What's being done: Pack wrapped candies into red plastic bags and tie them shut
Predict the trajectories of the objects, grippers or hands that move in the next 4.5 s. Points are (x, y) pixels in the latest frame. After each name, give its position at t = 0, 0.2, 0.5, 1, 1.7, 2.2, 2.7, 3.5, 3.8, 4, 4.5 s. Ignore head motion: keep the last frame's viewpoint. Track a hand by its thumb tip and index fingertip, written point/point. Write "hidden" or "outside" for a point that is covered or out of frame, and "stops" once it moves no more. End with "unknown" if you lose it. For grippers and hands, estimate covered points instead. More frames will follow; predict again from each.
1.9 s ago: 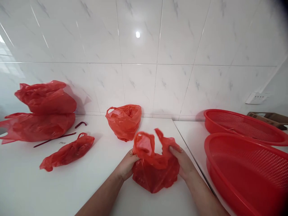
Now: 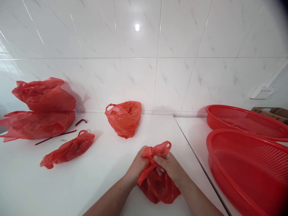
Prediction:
small red plastic bag of candies: (158, 179) (159, 176) (159, 176) (156, 176) (158, 174) (156, 164) (156, 160) (130, 169) (81, 151) (81, 156) hidden
left hand: (159, 158)/(160, 162) (160, 160)/(157, 145) (153, 153)/(152, 140) (147, 148)/(150, 142) (152, 151)/(157, 148) (131, 144)/(135, 140) (131, 141)/(133, 138) (128, 162)/(132, 161) (76, 156)/(78, 138) (91, 147)/(95, 126) (125, 105)/(127, 106)
right hand: (154, 155)/(157, 164) (161, 145)/(164, 158) (159, 148)/(161, 160) (158, 157)/(155, 151) (162, 154)/(158, 149) (175, 147)/(174, 142) (182, 146)/(181, 143) (166, 146)/(164, 147) (165, 147)/(162, 147) stops

